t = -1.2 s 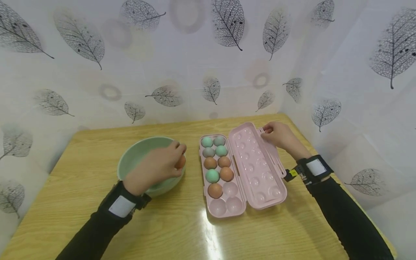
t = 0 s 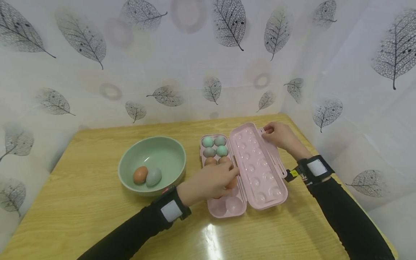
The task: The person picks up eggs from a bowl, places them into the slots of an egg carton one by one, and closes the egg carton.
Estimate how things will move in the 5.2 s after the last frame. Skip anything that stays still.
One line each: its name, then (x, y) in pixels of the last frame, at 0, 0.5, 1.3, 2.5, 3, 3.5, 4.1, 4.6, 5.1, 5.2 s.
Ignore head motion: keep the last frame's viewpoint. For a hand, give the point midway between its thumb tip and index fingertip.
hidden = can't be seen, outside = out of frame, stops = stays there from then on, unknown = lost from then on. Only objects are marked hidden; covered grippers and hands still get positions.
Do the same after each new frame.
brown egg: (231, 182) (234, 190) stops
gray-green egg: (154, 177) (154, 177) (154, 177) (154, 177) (154, 177) (154, 177) (153, 180) (163, 168) (169, 161) (169, 160)
left hand: (233, 184) (232, 190) (234, 193) (224, 176) (185, 157) (159, 171) (158, 179) (163, 172) (169, 163) (170, 162)

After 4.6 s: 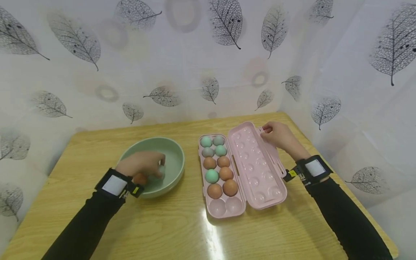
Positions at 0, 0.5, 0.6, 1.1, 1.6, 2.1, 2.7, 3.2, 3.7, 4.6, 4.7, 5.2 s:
gray-green egg: (161, 170) (167, 162) (167, 161) (170, 158) (179, 160) (185, 163) (204, 186) (214, 194) (217, 203) (221, 208) stops
left hand: (161, 173) (168, 164) (168, 163) (173, 159) (180, 161) (187, 166) (205, 188) (214, 199) (219, 206) (221, 210) stops

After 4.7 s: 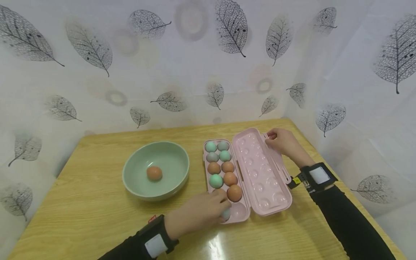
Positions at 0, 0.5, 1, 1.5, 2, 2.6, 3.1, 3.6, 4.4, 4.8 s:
brown egg: (154, 173) (154, 173) (154, 173) (154, 173) (154, 173) (156, 172) (157, 171) (161, 170) (165, 162) (169, 162)
left hand: (225, 213) (226, 215) (226, 214) (220, 204) (198, 166) (162, 167) (158, 177) (162, 173) (168, 165) (172, 166)

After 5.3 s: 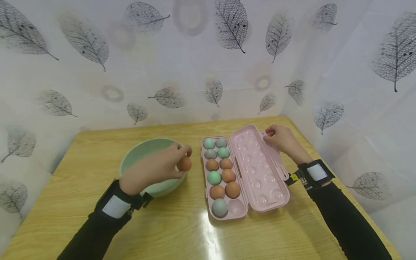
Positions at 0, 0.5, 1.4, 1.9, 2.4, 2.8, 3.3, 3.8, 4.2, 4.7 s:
brown egg: (184, 164) (202, 171) (233, 196) (239, 208) (237, 209) stops
left hand: (186, 166) (205, 174) (236, 199) (240, 208) (239, 209) (241, 209) (221, 174) (204, 185) (206, 190) (204, 192)
right hand: (265, 135) (266, 135) (265, 135) (265, 135) (265, 135) (266, 135) (265, 135) (265, 135) (264, 134) (253, 130)

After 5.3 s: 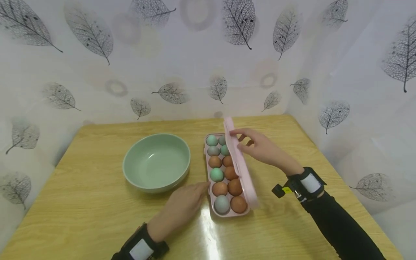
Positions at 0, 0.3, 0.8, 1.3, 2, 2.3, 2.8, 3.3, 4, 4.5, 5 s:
pink plastic egg carton: (234, 169) (230, 170) (226, 171) (226, 173) (226, 173) (226, 173) (226, 173) (227, 173) stops
left hand: (206, 189) (206, 189) (199, 189) (195, 185) (203, 178) (207, 177) (206, 177) (207, 180) (212, 158) (217, 159) (216, 156)
right hand: (234, 139) (223, 147) (212, 157) (211, 162) (211, 162) (211, 162) (211, 163) (212, 163) (216, 162) stops

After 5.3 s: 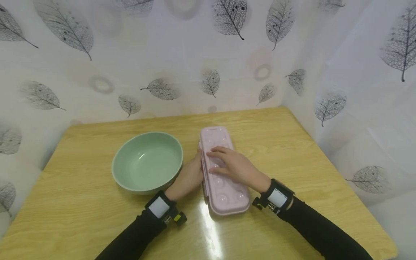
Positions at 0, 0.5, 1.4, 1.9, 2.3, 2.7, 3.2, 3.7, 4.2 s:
right hand: (209, 162) (208, 162) (209, 161) (210, 163) (213, 158) (214, 155) (211, 159) (210, 159) unknown

